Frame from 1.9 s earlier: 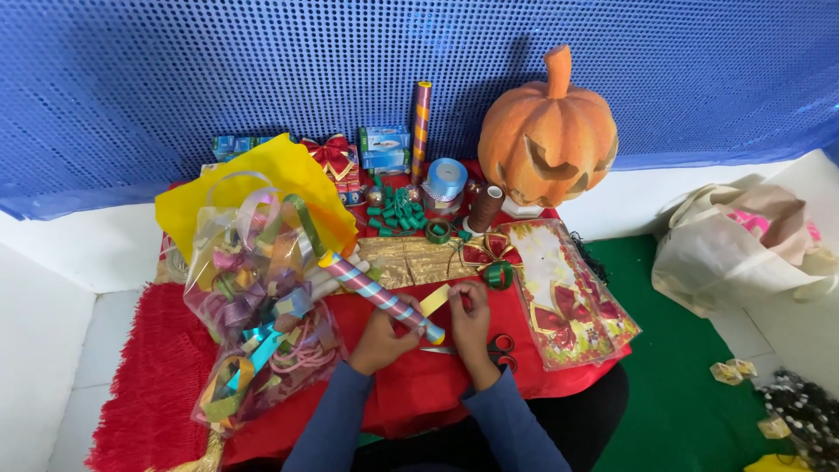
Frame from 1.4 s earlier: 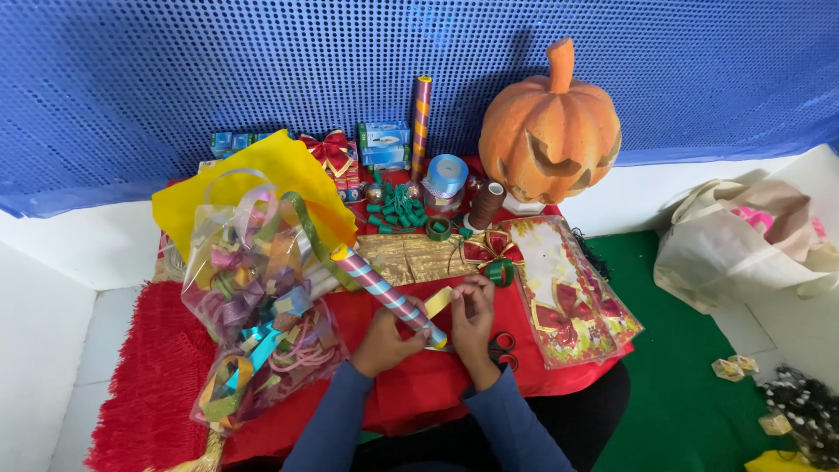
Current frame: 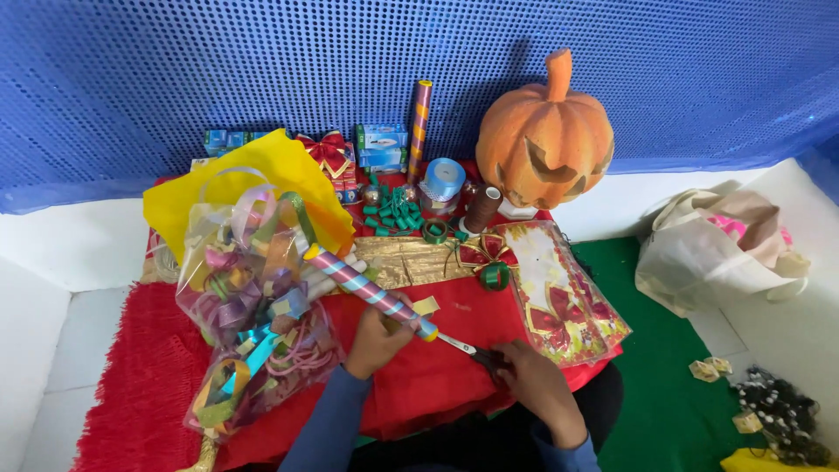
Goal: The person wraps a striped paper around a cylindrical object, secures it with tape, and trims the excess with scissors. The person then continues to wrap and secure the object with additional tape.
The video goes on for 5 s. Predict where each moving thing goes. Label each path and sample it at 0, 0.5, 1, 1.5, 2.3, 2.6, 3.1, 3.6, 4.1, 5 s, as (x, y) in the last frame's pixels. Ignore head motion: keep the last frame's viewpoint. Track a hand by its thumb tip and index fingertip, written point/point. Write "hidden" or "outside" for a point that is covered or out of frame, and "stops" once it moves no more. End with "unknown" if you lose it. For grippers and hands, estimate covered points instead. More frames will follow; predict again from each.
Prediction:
scissors with red and black handles: (480, 354) (487, 363) (475, 361) (475, 359) (466, 346) (467, 346) (468, 343) (468, 343) (503, 339) (501, 336)
small piece of beige tape: hidden hidden hidden hidden hidden hidden hidden (443, 303) (473, 319) (473, 318)
left hand: (419, 321)/(412, 308) (421, 325)/(414, 310) (423, 328)/(416, 314) (422, 329)/(415, 314) (425, 333)/(418, 318) stops
right hand: (500, 372)/(491, 350) (505, 390)/(498, 372) (479, 396)/(469, 362) (477, 387)/(467, 362) (468, 370)/(453, 350) (468, 369)/(452, 351) (472, 366)/(454, 352) (473, 365)/(456, 353) (529, 365)/(510, 333) (471, 319)/(472, 314)

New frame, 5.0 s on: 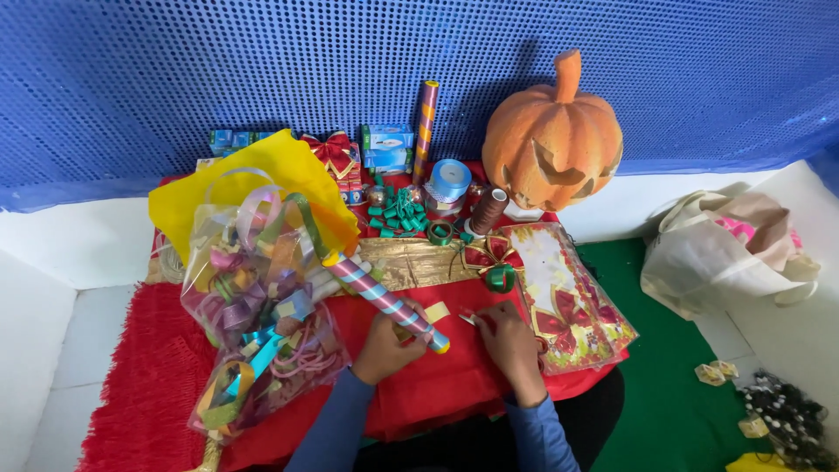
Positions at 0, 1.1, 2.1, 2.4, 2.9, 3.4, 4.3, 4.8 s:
purple and blue striped tube: (387, 302) (386, 301) (385, 302) (384, 302) (385, 304) (385, 304) (386, 306) (389, 321)
small piece of beige tape: (478, 320) (500, 347) (505, 381) (519, 395) (528, 380) (519, 345) (445, 331) (455, 325)
right hand: (476, 321)/(477, 315) (508, 347)/(500, 316) (509, 379)/(487, 372) (525, 387)/(490, 368) (533, 377)/(514, 362) (530, 345)/(520, 320) (451, 331)/(453, 302) (461, 331)/(474, 318)

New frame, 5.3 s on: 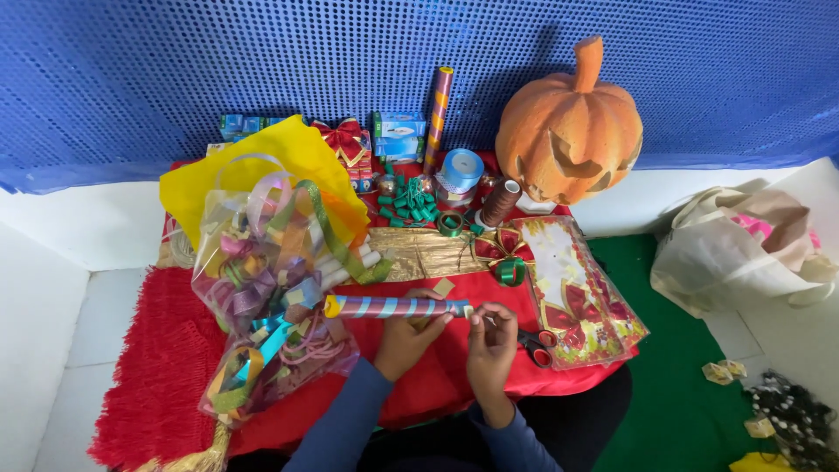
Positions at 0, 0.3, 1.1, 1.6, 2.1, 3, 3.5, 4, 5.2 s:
purple and blue striped tube: (397, 307) (399, 300) (415, 297) (417, 297) (421, 298) (424, 298) (427, 298) (423, 296) (396, 300)
roll of beige tape: (422, 305) (424, 311) (440, 319) (441, 319) (442, 319) (442, 319) (445, 318) (441, 317) (426, 311)
small piece of beige tape: (468, 312) (461, 326) (458, 351) (455, 353) (452, 349) hidden hidden hidden hidden
left hand: (447, 315)/(443, 304) (447, 323)/(442, 307) (450, 341)/(444, 329) (448, 342)/(447, 325) (451, 343)/(446, 328) (453, 341)/(451, 334) (455, 344)/(454, 331) (452, 338)/(455, 327) (450, 328)/(444, 310)
right hand: (476, 316)/(484, 309) (473, 325)/(474, 303) (466, 345)/(462, 331) (461, 346)/(460, 328) (460, 344)/(458, 323) (453, 344)/(452, 321) (458, 340)/(461, 331) (463, 337)/(451, 337) (459, 325)/(461, 316)

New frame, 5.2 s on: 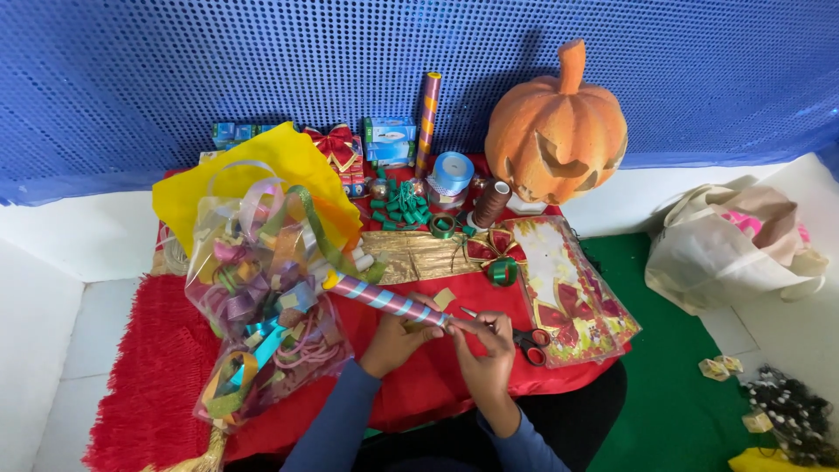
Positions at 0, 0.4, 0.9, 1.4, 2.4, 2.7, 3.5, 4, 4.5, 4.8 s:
purple and blue striped tube: (389, 303) (388, 303) (390, 305) (393, 306) (397, 316) (396, 320) (391, 300) stops
left hand: (443, 330)/(437, 312) (440, 327)/(435, 311) (439, 327)/(435, 310) (443, 332)/(436, 314) (444, 334)/(443, 321) (445, 333)/(444, 322) (438, 322)/(437, 302) (436, 323)/(435, 307) (432, 320)/(437, 290) (426, 315)/(435, 284)
right hand: (452, 327)/(454, 317) (445, 326)/(451, 312) (437, 336)/(446, 307) (442, 329)/(445, 315) (455, 321)/(450, 316) (455, 319)/(451, 314) (444, 335)/(464, 302) (439, 329)/(449, 313) stops

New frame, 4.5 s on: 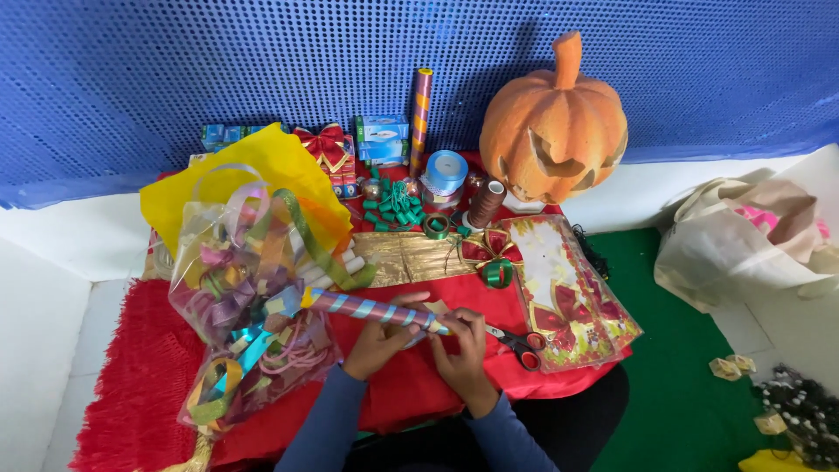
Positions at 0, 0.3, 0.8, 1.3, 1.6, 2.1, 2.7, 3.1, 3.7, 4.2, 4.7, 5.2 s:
purple and blue striped tube: (376, 311) (379, 307) (376, 305) (379, 300) (379, 297) (393, 287) (395, 288) (387, 297) (385, 297) (392, 302) (387, 293) (386, 292)
left hand: (420, 327)/(426, 295) (413, 321)/(424, 289) (411, 322)/(422, 290) (416, 316)/(423, 305) (414, 313)/(421, 302) (415, 316)/(423, 297) (419, 317)/(417, 304) (418, 317)/(418, 306) (415, 315)/(419, 305) (414, 324)/(418, 314) (412, 314)/(411, 301) (403, 305)/(416, 298)
right hand: (432, 330)/(441, 316) (429, 333)/(443, 313) (423, 335)/(435, 319) (429, 337)/(434, 323) (427, 337)/(433, 320) (437, 338)/(445, 313) (443, 343)/(445, 312) (435, 341)/(449, 310) (442, 337)/(460, 318) (456, 341)/(450, 324) (422, 352)/(438, 327) (433, 334)/(444, 317)

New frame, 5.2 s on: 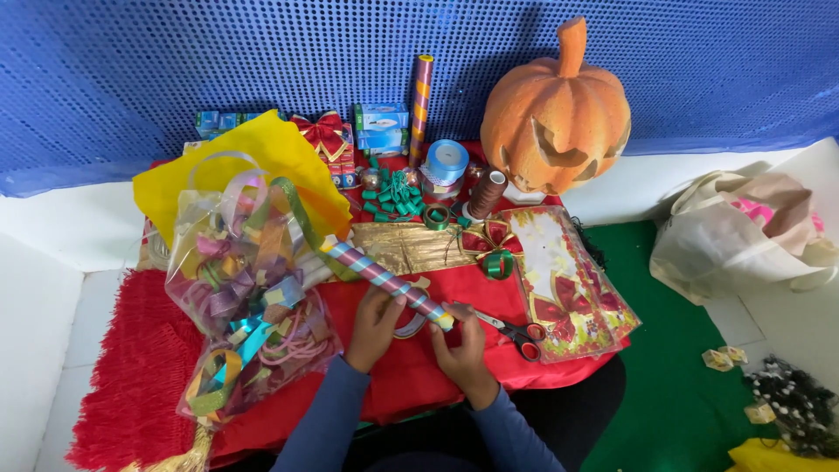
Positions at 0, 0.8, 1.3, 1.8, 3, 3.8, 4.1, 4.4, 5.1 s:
purple and blue striped tube: (387, 282) (393, 274) (443, 263) (420, 275) (444, 284) stops
left hand: (404, 296)/(417, 289) (405, 296)/(414, 293) (417, 310)/(410, 280) (413, 300)/(381, 263) (382, 286)/(370, 273) (384, 284)/(375, 280) stops
right hand: (434, 325)/(445, 307) (434, 322)/(448, 306) (466, 314)/(482, 308) (449, 324)/(466, 310) (507, 295)/(498, 310) stops

